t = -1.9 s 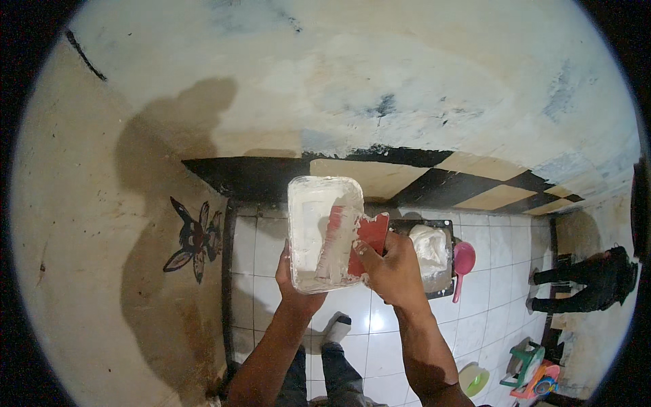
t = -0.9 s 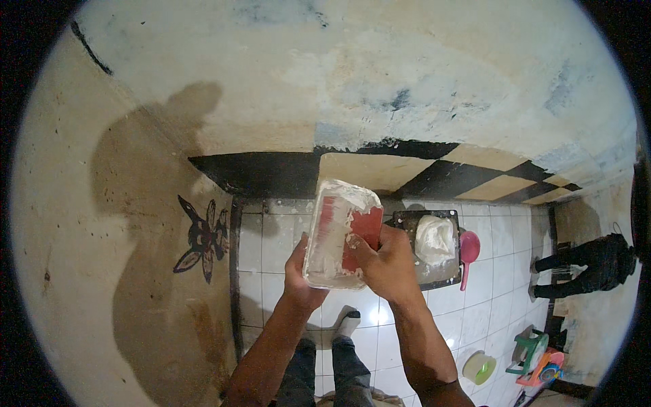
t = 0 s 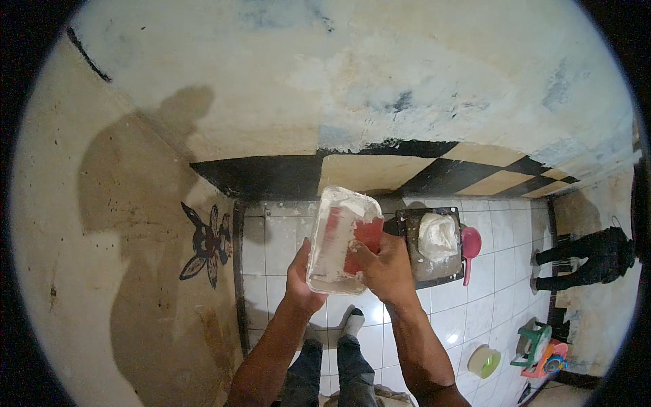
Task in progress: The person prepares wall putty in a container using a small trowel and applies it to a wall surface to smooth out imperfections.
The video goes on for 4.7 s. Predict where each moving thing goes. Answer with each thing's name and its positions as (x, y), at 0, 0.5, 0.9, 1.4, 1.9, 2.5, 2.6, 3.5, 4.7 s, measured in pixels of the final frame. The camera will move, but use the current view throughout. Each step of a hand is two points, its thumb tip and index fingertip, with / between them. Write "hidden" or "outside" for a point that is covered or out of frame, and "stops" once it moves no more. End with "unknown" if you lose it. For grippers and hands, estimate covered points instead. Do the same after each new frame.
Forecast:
white rectangular putty container: (343, 240) (344, 239) (344, 238) (350, 237) (350, 236) (358, 236) (361, 235) (348, 220) (341, 232)
red putty scraper: (350, 245) (359, 244) (364, 232) (352, 238) (367, 239) (376, 235) (374, 237) (415, 199) (411, 159)
left hand: (304, 243)/(329, 232) (319, 253)/(335, 227) (310, 240)/(337, 227) (312, 238)/(339, 225) (312, 238)/(335, 224) (318, 237)/(342, 228) (321, 237)/(344, 228) (313, 230)/(333, 215) (314, 249)/(330, 230)
right hand: (355, 243)/(350, 242) (365, 246)/(365, 246) (368, 236)/(367, 235) (362, 239)/(363, 239) (373, 241)/(374, 241) (378, 236)/(374, 235) (378, 237)/(374, 237) (424, 207)/(418, 204) (406, 167)/(406, 162)

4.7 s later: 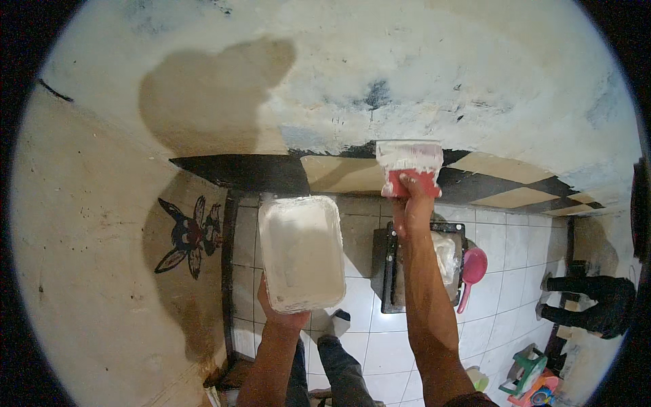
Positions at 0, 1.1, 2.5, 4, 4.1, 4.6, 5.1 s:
white rectangular putty container: (302, 253) (298, 263) (319, 257) (332, 256) (331, 257) (316, 260) (303, 264)
red putty scraper: (410, 168) (369, 165) (452, 170) (344, 268) (336, 268) (330, 277) (306, 268)
left hand: (267, 270)/(290, 249) (266, 280)/(285, 258) (293, 268)/(313, 249) (293, 257)/(321, 245) (294, 258)/(323, 248) (277, 261)/(307, 251) (264, 260)/(295, 253)
right hand: (402, 178)/(404, 171) (362, 159)/(363, 156) (435, 185)/(443, 180) (353, 277)/(356, 269) (344, 279)/(348, 271) (340, 286)/(342, 275) (310, 271)/(316, 267)

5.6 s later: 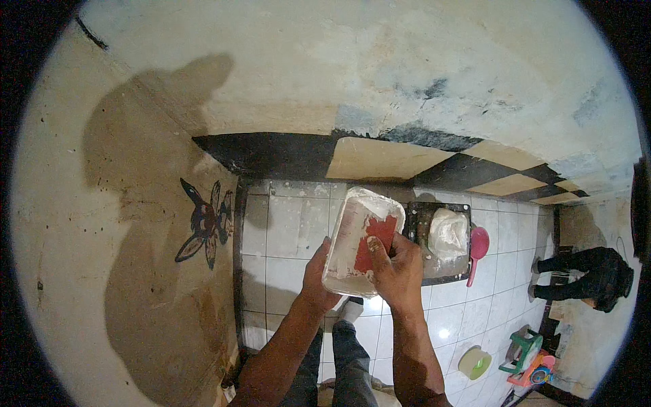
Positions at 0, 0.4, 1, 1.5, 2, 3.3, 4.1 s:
white rectangular putty container: (362, 242) (349, 229) (290, 234) (272, 251) (270, 254) (280, 260) (330, 256)
red putty scraper: (364, 241) (381, 239) (397, 169) (397, 143) (390, 142) (418, 145) (450, 167)
left hand: (325, 239)/(352, 232) (311, 235)/(339, 222) (258, 252)/(279, 233) (243, 271)/(261, 250) (241, 274)/(259, 255) (245, 278)/(267, 259) (297, 267)/(316, 252)
right hand: (375, 241)/(373, 238) (396, 246)/(391, 241) (397, 177)/(397, 173) (395, 142)/(392, 141) (389, 144)/(387, 139) (408, 142)/(410, 139) (451, 163)/(451, 163)

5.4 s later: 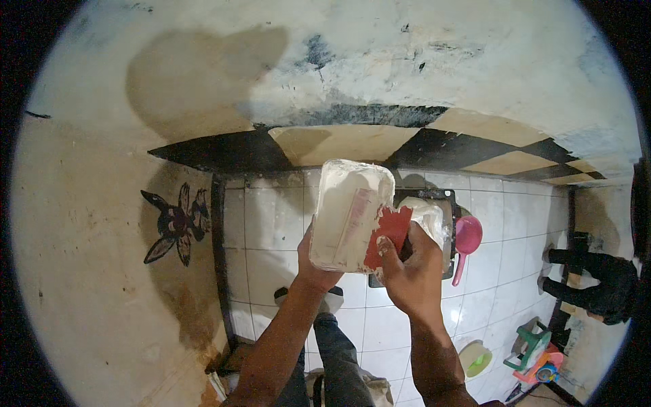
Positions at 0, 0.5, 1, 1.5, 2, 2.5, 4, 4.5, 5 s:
white rectangular putty container: (351, 216) (351, 230) (340, 237) (335, 236) (346, 233) (326, 210) (293, 238) (293, 241) (289, 248)
red putty scraper: (375, 233) (346, 233) (337, 237) (351, 241) (373, 241) (390, 212) (415, 142) (435, 128) (440, 126)
left hand: (318, 221)/(341, 205) (321, 238)/(337, 218) (317, 253)/(326, 229) (295, 247)/(322, 226) (320, 252)/(330, 220) (284, 225)/(309, 208) (266, 249)/(295, 230) (258, 246)/(288, 228) (255, 260)/(281, 240)
right hand: (384, 241)/(388, 230) (360, 243)/(366, 234) (345, 243)/(350, 233) (361, 252)/(360, 238) (387, 253)/(387, 238) (402, 230)/(398, 218) (414, 142)/(415, 140) (433, 127)/(433, 125) (438, 129)/(441, 124)

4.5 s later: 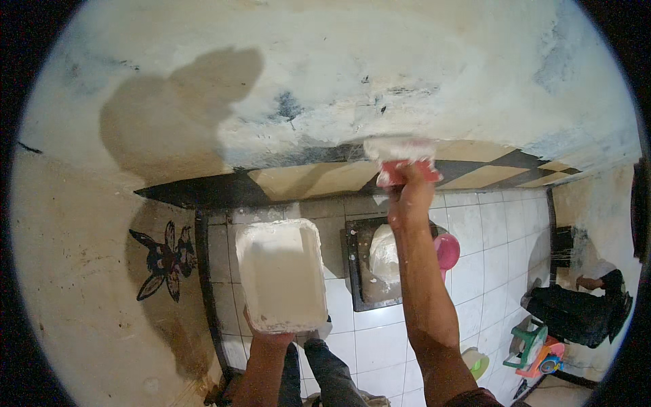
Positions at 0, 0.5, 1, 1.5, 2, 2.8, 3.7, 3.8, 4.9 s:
white rectangular putty container: (282, 275) (278, 281) (265, 291) (251, 301) (248, 298) (237, 304) (223, 310) (221, 310) hidden
red putty scraper: (405, 161) (409, 158) (396, 134) (379, 133) (400, 160) (340, 158) (251, 164) (240, 168) (367, 182)
left hand: (250, 281)/(276, 262) (248, 294)/(271, 274) (236, 307)/(256, 288) (225, 318)/(243, 299) (220, 318)/(241, 297) (211, 320)/(230, 298) (201, 328)/(217, 306) (201, 327)/(217, 305) unknown
right hand: (403, 160)/(403, 158) (407, 161)/(411, 156) (392, 135)/(393, 134) (378, 135)/(377, 134) (380, 170)/(388, 168) (326, 168)/(335, 165) (238, 181)/(252, 162) (236, 185)/(248, 167) (349, 196)/(356, 197)

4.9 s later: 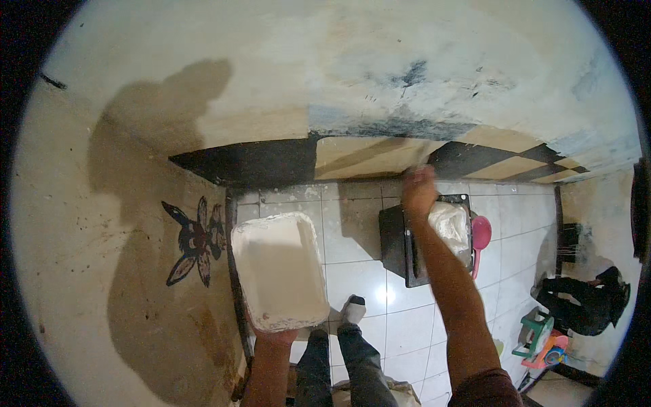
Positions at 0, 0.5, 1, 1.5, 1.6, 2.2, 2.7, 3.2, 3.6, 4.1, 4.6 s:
white rectangular putty container: hidden hidden hidden hidden (259, 282) (266, 282) (276, 278) (312, 260) (339, 262) (349, 263) (355, 264)
red putty scraper: (420, 160) (287, 150) (477, 140) (342, 157) (371, 169) (483, 96) (390, 188) (364, 273) (357, 276) (368, 274) (358, 264)
right hand: (403, 172)/(409, 174) (287, 170)/(294, 162) (459, 151)/(467, 149) (330, 167)/(331, 167) (363, 168)/(363, 168) (455, 97)/(461, 98) (376, 209)/(390, 193) (381, 281)/(381, 274) (370, 278)/(377, 268) (383, 274)/(388, 265) (371, 263)/(378, 257)

